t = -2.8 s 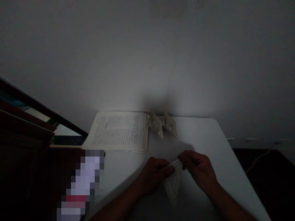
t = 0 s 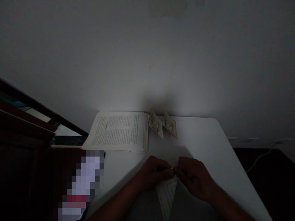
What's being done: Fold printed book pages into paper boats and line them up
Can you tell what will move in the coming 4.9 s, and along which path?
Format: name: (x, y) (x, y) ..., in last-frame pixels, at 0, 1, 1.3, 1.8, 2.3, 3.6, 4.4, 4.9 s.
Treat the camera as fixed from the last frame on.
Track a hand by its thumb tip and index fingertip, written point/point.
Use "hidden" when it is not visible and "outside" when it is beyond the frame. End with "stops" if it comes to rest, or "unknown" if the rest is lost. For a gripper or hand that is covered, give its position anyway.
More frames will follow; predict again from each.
folded printed book page: (167, 190) (171, 186) (171, 186) (171, 186) (170, 184) (175, 170) (171, 160) (169, 155)
left hand: (176, 173)/(164, 181) (175, 169)/(167, 181) (173, 168)/(166, 181) (173, 166)/(167, 180) (173, 165)/(169, 178) (169, 158)/(172, 177) (170, 160)/(168, 178) (171, 161)/(163, 181)
right hand: (175, 170)/(183, 180) (175, 169)/(180, 181) (173, 171)/(178, 182) (174, 170)/(179, 182) (173, 171)/(175, 181) (177, 164)/(179, 175) (177, 161)/(180, 174) (173, 166)/(180, 179)

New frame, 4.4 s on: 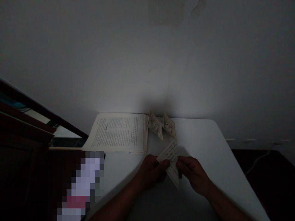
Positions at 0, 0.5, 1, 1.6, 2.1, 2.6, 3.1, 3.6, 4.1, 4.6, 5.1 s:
folded printed book page: (170, 161) (168, 156) (166, 152) (166, 154) (169, 165) (169, 167) (172, 158) (175, 157) (176, 158) (176, 161) (177, 163)
left hand: (169, 161)/(167, 179) (170, 162)/(162, 182) (170, 160)/(164, 180) (159, 151)/(160, 144) (163, 157)/(166, 152) (164, 159)/(169, 153) (166, 156)/(164, 148) (166, 159)/(165, 148) (166, 158)/(167, 151) (167, 158)/(168, 153) (167, 158)/(169, 154)
right hand: (176, 162)/(179, 175) (173, 167)/(179, 180) (171, 168)/(177, 182) (171, 174)/(180, 183) (172, 169)/(166, 169) (170, 172)/(164, 168) (177, 161)/(177, 159) (181, 160)/(175, 153) (180, 168)/(169, 158) (188, 172)/(169, 164) (186, 180)/(165, 161)

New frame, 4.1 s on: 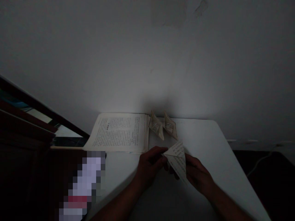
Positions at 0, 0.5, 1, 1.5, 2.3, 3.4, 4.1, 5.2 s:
folded printed book page: (177, 158) (178, 161) (178, 163) (178, 163) (178, 165) (167, 153) (168, 154) (170, 161)
left hand: (167, 158)/(168, 152) (168, 158)/(169, 154) (168, 158)/(170, 154) (168, 160)/(169, 152) (174, 167)/(173, 157) (164, 153)/(163, 149) (166, 155)/(164, 152) (171, 161)/(169, 164)
right hand: (182, 168)/(170, 158) (189, 173)/(170, 164) (187, 180)/(166, 161) (186, 182)/(170, 163) (188, 185)/(167, 162) (177, 167)/(176, 150) (178, 162)/(176, 156) (176, 162)/(173, 159)

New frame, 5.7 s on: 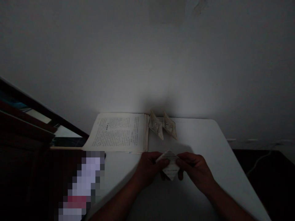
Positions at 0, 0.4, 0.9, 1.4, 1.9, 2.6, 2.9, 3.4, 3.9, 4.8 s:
left hand: (170, 160)/(171, 165) (168, 159)/(175, 163) (171, 170)/(168, 150) (178, 189)/(169, 149) (177, 185)/(169, 150) (176, 179)/(170, 152) (174, 174)/(170, 153) (170, 166)/(170, 158) (170, 164)/(170, 162) (169, 161)/(167, 164)
right hand: (177, 161)/(171, 161) (178, 160)/(174, 159) (180, 159)/(176, 159) (177, 160)/(173, 159) (178, 160)/(173, 159) (179, 160)/(175, 159) (179, 160)/(176, 159) (181, 160)/(177, 159) (182, 161)/(177, 161) (180, 163)/(178, 171)

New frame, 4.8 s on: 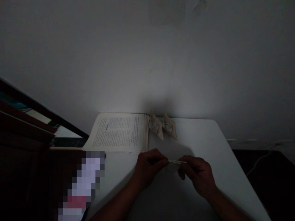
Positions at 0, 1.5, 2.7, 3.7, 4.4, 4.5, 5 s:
folded printed book page: (173, 164) (172, 166) (173, 167) (174, 159) (177, 159) (176, 160) (175, 161)
left hand: (168, 161)/(167, 164) (173, 168)/(173, 171) (175, 165)/(168, 174) (174, 162)/(172, 165) (178, 168)/(171, 174) (179, 169)/(170, 179) (178, 169)/(182, 183)
right hand: (179, 164)/(178, 171) (175, 167)/(172, 172) (176, 160)/(179, 174) (174, 161)/(178, 178) (178, 160)/(181, 172) (178, 160)/(181, 172) (178, 162)/(176, 175)

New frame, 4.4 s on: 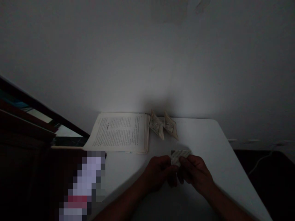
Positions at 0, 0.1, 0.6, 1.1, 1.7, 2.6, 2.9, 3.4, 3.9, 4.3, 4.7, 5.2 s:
folded printed book page: (178, 158) (177, 160) (176, 161) (177, 170) (176, 169) (176, 157) (174, 157) (175, 160) (178, 161) (176, 158) (173, 155) (171, 158)
left hand: (179, 167)/(172, 174) (180, 169)/(171, 179) (179, 169)/(183, 183) (175, 167)/(184, 183) (177, 170)/(183, 185) (171, 162)/(167, 169) (165, 157)/(165, 160) (167, 160)/(170, 156) (167, 163)/(172, 160) (168, 162)/(170, 160) (168, 160)/(165, 160) (169, 157)/(167, 161)
right hand: (179, 160)/(181, 172) (179, 160)/(182, 172) (179, 162)/(177, 175) (181, 163)/(176, 181) (184, 157)/(182, 173) (188, 157)/(180, 164) (181, 157)/(174, 157) (179, 161)/(177, 153) (181, 166)/(185, 155) (182, 167)/(186, 164) (180, 161)/(183, 162) (176, 159)/(180, 155)

